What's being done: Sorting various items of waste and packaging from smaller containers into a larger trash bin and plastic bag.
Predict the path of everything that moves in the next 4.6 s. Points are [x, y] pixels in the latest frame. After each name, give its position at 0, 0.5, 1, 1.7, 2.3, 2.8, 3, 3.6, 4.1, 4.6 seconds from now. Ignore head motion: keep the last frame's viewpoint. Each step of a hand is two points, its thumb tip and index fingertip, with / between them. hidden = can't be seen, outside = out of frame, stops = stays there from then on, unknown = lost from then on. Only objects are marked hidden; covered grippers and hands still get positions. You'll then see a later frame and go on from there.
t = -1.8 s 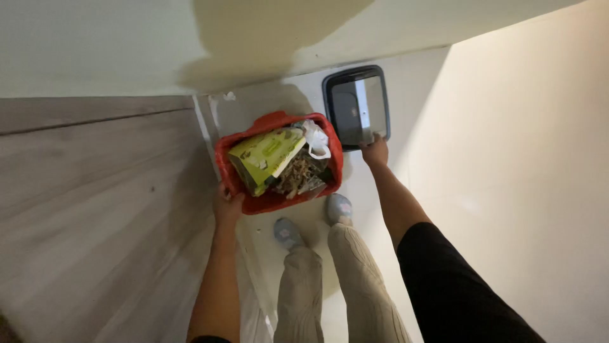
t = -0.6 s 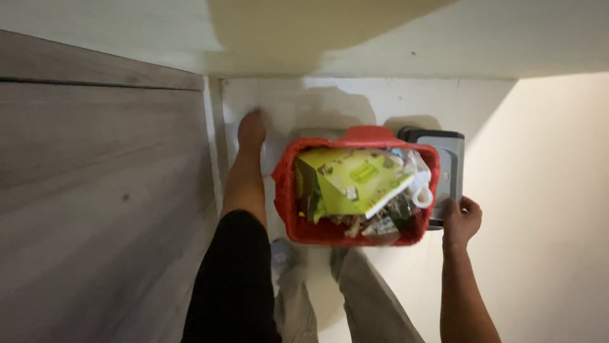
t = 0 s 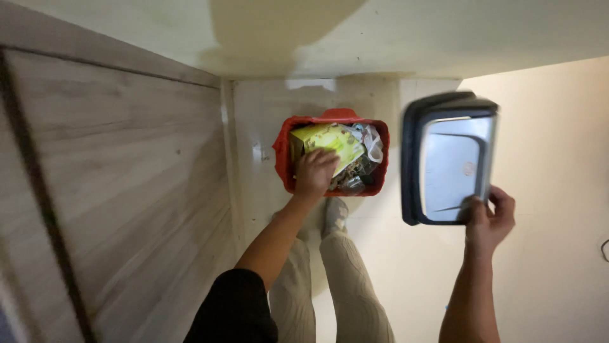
trash bin with red liner: [332, 154] [332, 154] [354, 169] [378, 244] outside outside outside outside hidden hidden
large gray swing lid: [450, 160] [354, 189] [362, 176] [387, 254] outside outside outside outside hidden hidden
left hand: [332, 164]/[335, 157] [279, 173]/[287, 166] [309, 178]/[305, 168] [325, 239]/[327, 225] outside outside outside unknown
right hand: [476, 200]/[485, 194] [386, 206]/[382, 187] [432, 179]/[441, 169] [445, 276]/[441, 261] outside outside outside outside unknown

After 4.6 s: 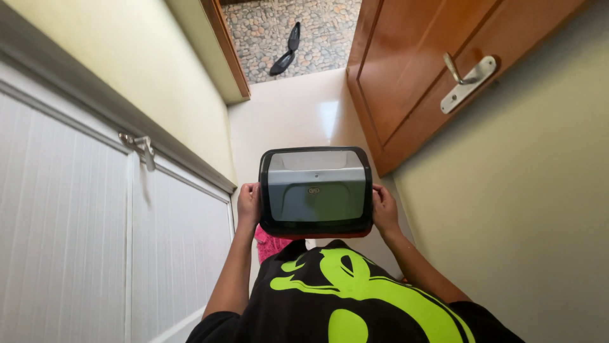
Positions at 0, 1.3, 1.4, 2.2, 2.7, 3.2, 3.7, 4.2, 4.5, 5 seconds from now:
trash bin with red liner: [316, 202] outside outside outside outside outside outside outside outside outside
large gray swing lid: [316, 190] outside outside outside outside outside outside outside outside outside
left hand: [258, 184]/[257, 186] outside outside outside outside outside outside outside outside outside
right hand: [374, 191]/[369, 186] outside outside outside outside outside outside outside outside outside

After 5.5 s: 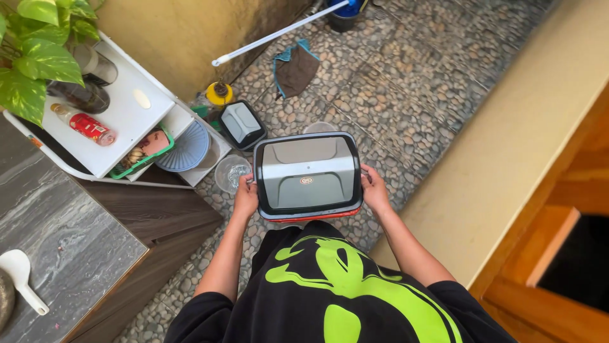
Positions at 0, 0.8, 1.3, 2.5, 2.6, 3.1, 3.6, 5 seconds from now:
trash bin with red liner: [308, 186] [297, 92] [299, 89] [290, 89] stops
large gray swing lid: [307, 174] [299, 111] [302, 107] [376, 125] [368, 131] [358, 126] [341, 125] [343, 125]
left hand: [255, 181]/[254, 176] [262, 105]/[262, 102] [271, 102]/[269, 98] [289, 100]/[281, 98] [285, 102]/[274, 99] [286, 102]/[276, 103] [285, 95]/[265, 92] [289, 109]/[278, 109]
right hand: [360, 174]/[358, 164] [335, 83]/[333, 75] [327, 82]/[324, 75] [378, 127]/[373, 126] [376, 131]/[374, 131] [366, 125]/[366, 127] [340, 114]/[341, 108] [299, 87]/[304, 84]

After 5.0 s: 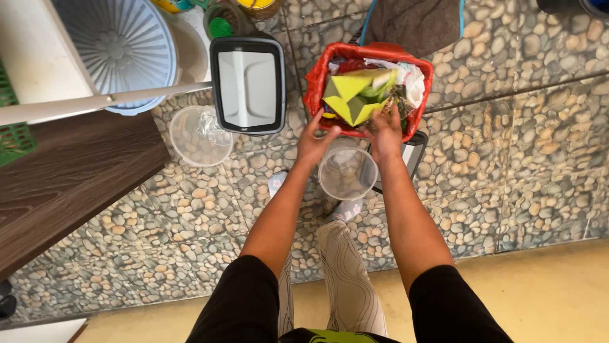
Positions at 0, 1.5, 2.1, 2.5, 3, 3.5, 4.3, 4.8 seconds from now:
small black and gray swing lid: [247, 85] [249, 106] [245, 114] [245, 120] [387, 172] [415, 176] [435, 167] [435, 167]
small bin with black liner: [249, 90] [249, 90] [249, 90] [249, 90] [249, 90] [258, 117] [255, 145] [255, 145]
lime green cardboard food box: [359, 94] [348, 87] stops
left hand: [334, 127]/[317, 110] [223, 129]/[216, 127] [227, 140]/[215, 138] [227, 145]/[218, 140] [290, 178]/[283, 159] [275, 160]/[280, 152] [276, 142]/[267, 117] [277, 162]/[274, 151]
right hand: [377, 113]/[393, 103] [287, 132]/[291, 123] [283, 142]/[286, 133] [282, 142]/[288, 140] [398, 203]/[393, 190] [402, 197]/[396, 200] [288, 173]/[284, 159] [289, 184]/[280, 161]

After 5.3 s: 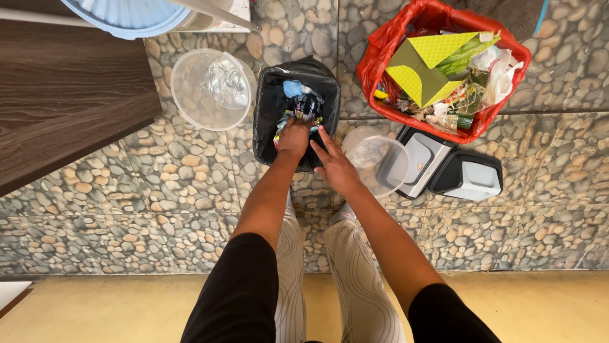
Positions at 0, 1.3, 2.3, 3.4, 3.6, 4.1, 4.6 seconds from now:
lime green cardboard food box: [433, 67] [438, 73] [349, 130] [396, 98] [384, 126] [358, 194] [358, 206]
green lettuce leaf: [461, 58] hidden [381, 133] [426, 80] stops
left hand: [303, 130]/[311, 118] [408, 90]/[385, 47] [325, 143]/[334, 145] [366, 111]/[375, 116] [350, 145]/[360, 138] [356, 181]/[355, 190] [355, 193]/[350, 193]
right hand: [317, 171]/[309, 143] [409, 125]/[411, 103] [403, 141]/[421, 127] [419, 161]/[415, 149] [408, 191]/[402, 181] [385, 213]/[383, 202] [383, 222]/[380, 209]

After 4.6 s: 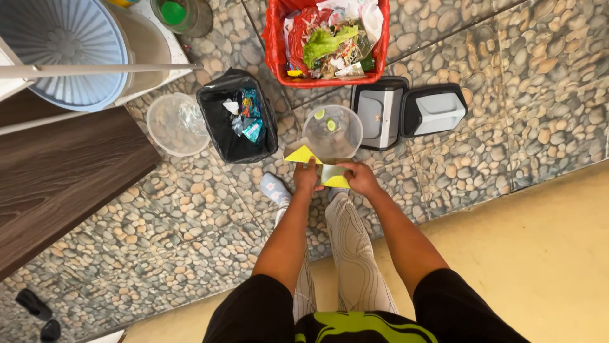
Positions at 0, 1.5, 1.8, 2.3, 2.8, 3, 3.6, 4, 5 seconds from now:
lime green cardboard food box: [319, 167] [320, 163] [317, 156] [258, 142] [224, 123] [228, 121] [225, 112] stops
left hand: [314, 158]/[313, 160] [318, 152]/[311, 153] [316, 153]/[309, 156] [254, 168]/[256, 165] [240, 149]/[219, 126] [258, 139]/[246, 121] [257, 110]/[247, 95] [303, 89]/[295, 62] [308, 46]/[303, 35]
right hand: [343, 172]/[337, 162] [342, 166]/[335, 162] [341, 162]/[333, 158] [286, 176]/[275, 167] [278, 150]/[262, 138] [292, 139]/[280, 126] [361, 41]/[380, 13] [354, 43]/[363, 36] [394, 49]/[396, 34]

